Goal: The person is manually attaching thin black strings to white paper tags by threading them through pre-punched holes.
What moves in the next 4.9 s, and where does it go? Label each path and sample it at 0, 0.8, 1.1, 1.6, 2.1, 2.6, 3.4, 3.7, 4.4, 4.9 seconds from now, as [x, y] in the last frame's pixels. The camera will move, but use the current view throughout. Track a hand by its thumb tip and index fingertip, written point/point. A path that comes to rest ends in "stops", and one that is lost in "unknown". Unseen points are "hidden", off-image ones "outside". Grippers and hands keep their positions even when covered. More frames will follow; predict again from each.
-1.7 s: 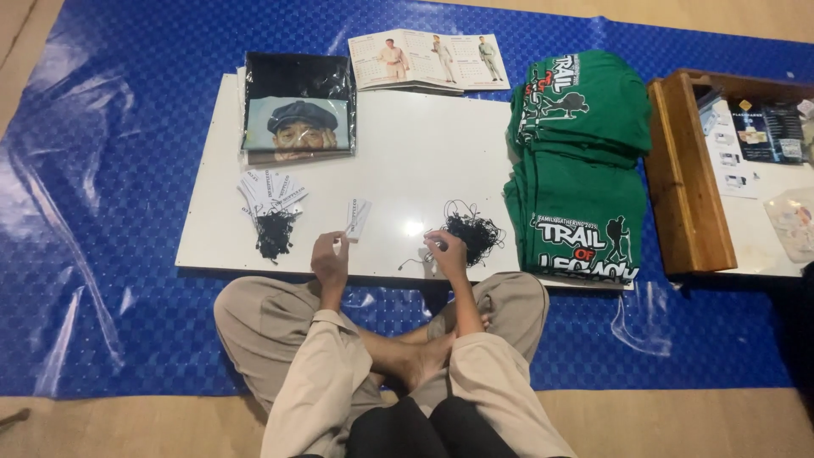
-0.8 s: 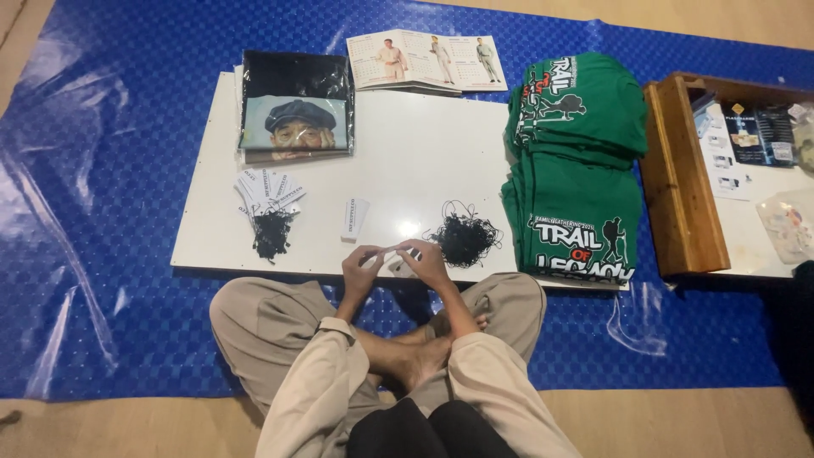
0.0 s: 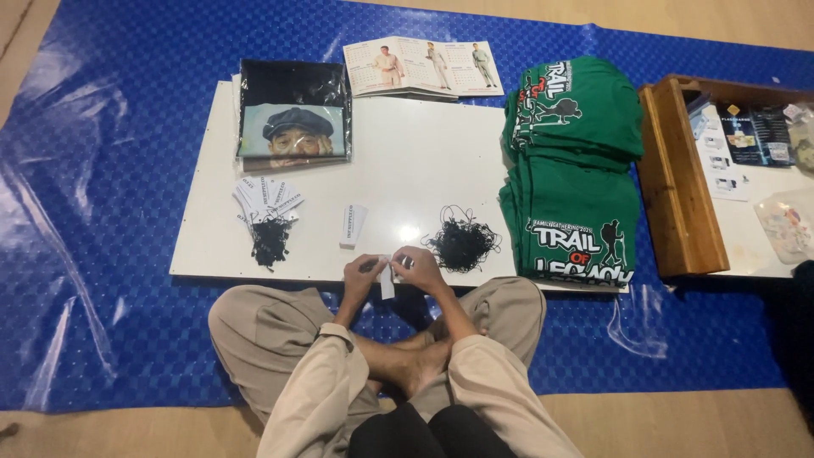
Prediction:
white paper tag: [387, 280] [389, 278] [390, 276] [367, 260] [363, 258] [368, 264] [387, 273] stops
thin black string: [393, 263] [393, 262] [393, 263] [387, 247] [393, 242] [403, 242] [392, 261] stops
left hand: [389, 259]/[383, 257] [392, 260]/[390, 256] [389, 260]/[388, 257] [364, 250]/[366, 250] [360, 248]/[363, 251] [365, 250]/[366, 254] [372, 254]/[369, 260] [384, 258]/[381, 259] [390, 263]/[385, 258] [392, 264]/[386, 258]
right hand: [390, 262]/[391, 261] [392, 258]/[392, 257] [389, 261]/[390, 259] [404, 249]/[405, 246] [417, 237]/[419, 237] [432, 231]/[433, 231] [398, 251]/[397, 246] [396, 256]/[397, 250] [394, 258]/[392, 253] [391, 259]/[389, 254]

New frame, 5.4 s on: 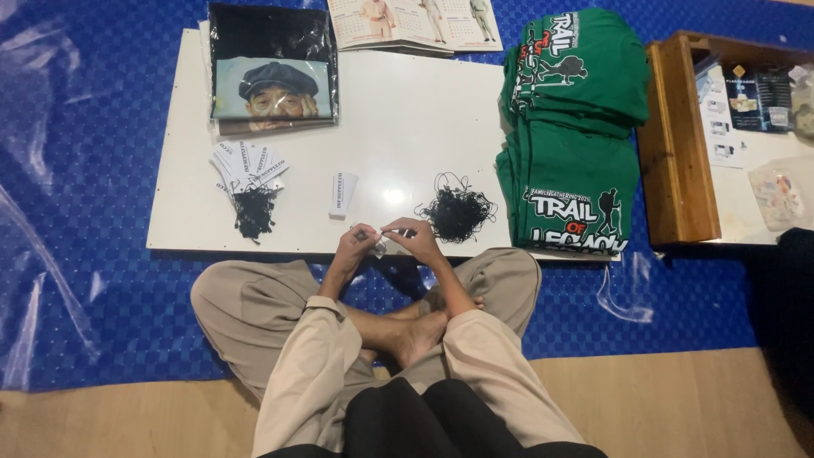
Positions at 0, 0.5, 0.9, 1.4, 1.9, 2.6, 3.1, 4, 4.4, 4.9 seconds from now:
white paper tag: [378, 247] [378, 247] [379, 248] [374, 248] [367, 250] [251, 172] [256, 168] stops
thin black string: [380, 235] [380, 235] [380, 237] [377, 238] [372, 245] [244, 204] hidden hidden hidden hidden
thin black string: hidden hidden hidden hidden hidden hidden hidden [462, 194] [423, 228] [382, 243]
left hand: [383, 237]/[377, 231] [383, 239]/[377, 230] [386, 241]/[382, 231] [379, 242]/[374, 238] [369, 237]/[363, 232] [247, 185]/[245, 181] [240, 214]/[248, 207] [317, 227]/[318, 229] [339, 234]/[339, 233] [375, 247]/[375, 243]
right hand: [382, 234]/[380, 228] [381, 235]/[379, 229] [379, 237]/[378, 231] [376, 239]/[376, 224] [376, 258]/[368, 246] [378, 262]/[375, 254] [394, 237]/[388, 232] [461, 197]/[462, 197] [418, 207]/[417, 207] [380, 246]/[376, 240]

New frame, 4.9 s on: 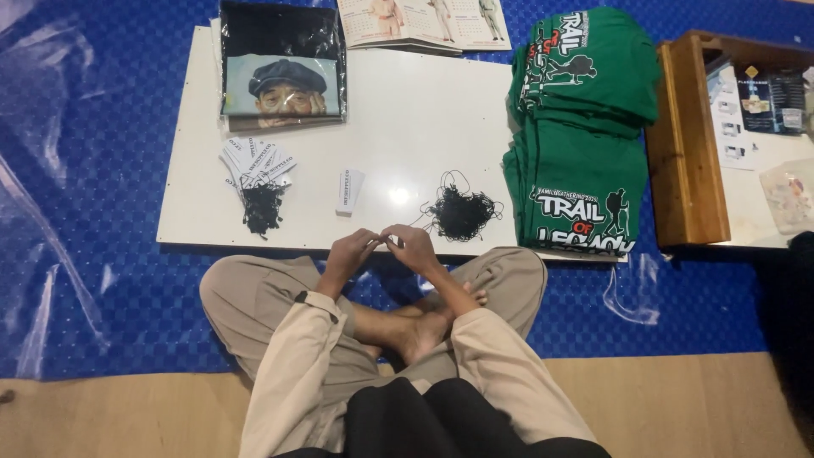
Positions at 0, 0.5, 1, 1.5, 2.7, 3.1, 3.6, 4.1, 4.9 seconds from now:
white paper tag: [347, 191] [347, 191] [347, 191] [347, 191] [306, 197] [340, 229] [362, 237] [380, 234] [376, 237]
thin black string: [385, 238] [375, 220] [396, 233] [403, 232] [405, 231] [402, 233] [383, 224] stops
left hand: [379, 242]/[379, 238] [348, 216]/[348, 217] [344, 212]/[340, 202] [341, 218]/[342, 211] [290, 214]/[288, 215] [337, 213]/[334, 206] [368, 228]/[365, 217] [381, 235]/[378, 223] [380, 225]/[383, 222]
right hand: [384, 241]/[380, 235] [403, 228]/[401, 225] [412, 241]/[407, 236] [410, 248]/[406, 245] [407, 247]/[404, 244] [400, 238]/[395, 236] [388, 224]/[384, 217] [393, 217]/[390, 212] [390, 221]/[391, 219]

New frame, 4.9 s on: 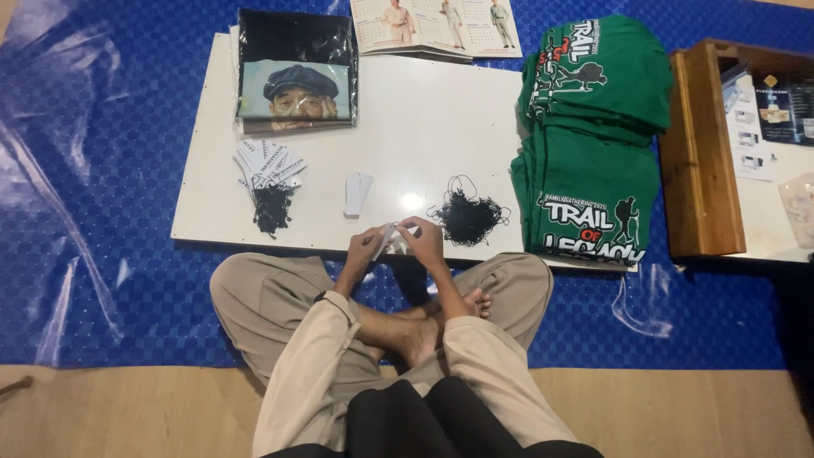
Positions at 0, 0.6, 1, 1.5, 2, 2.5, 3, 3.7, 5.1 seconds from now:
white paper tag: [383, 242] [383, 244] [384, 247] [381, 246] [381, 246] [382, 246] [377, 243] [351, 232] [374, 257]
left hand: [387, 230]/[390, 227] [386, 229]/[389, 224] [389, 231]/[393, 224] [385, 229]/[390, 224] [386, 231]/[388, 222] [383, 225]/[389, 223] [376, 228]/[372, 223] [343, 219]/[336, 216] [381, 230]/[383, 229]
right hand: [397, 227]/[399, 225] [395, 226]/[396, 225] [396, 222]/[399, 223] [394, 225]/[398, 224] [393, 227]/[397, 227] [394, 229]/[394, 226] [392, 233]/[389, 228] [420, 216]/[419, 211] [396, 229]/[392, 219]

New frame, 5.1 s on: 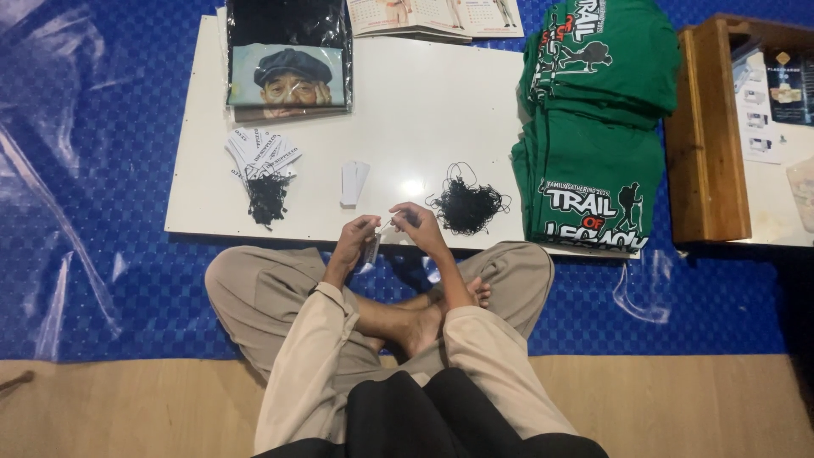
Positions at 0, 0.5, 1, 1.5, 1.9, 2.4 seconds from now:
right hand: [393, 218]/[389, 208] [387, 221]/[387, 215] [387, 223]/[387, 216] [387, 224]/[387, 218] [385, 226]/[385, 220] [373, 255]/[367, 234]

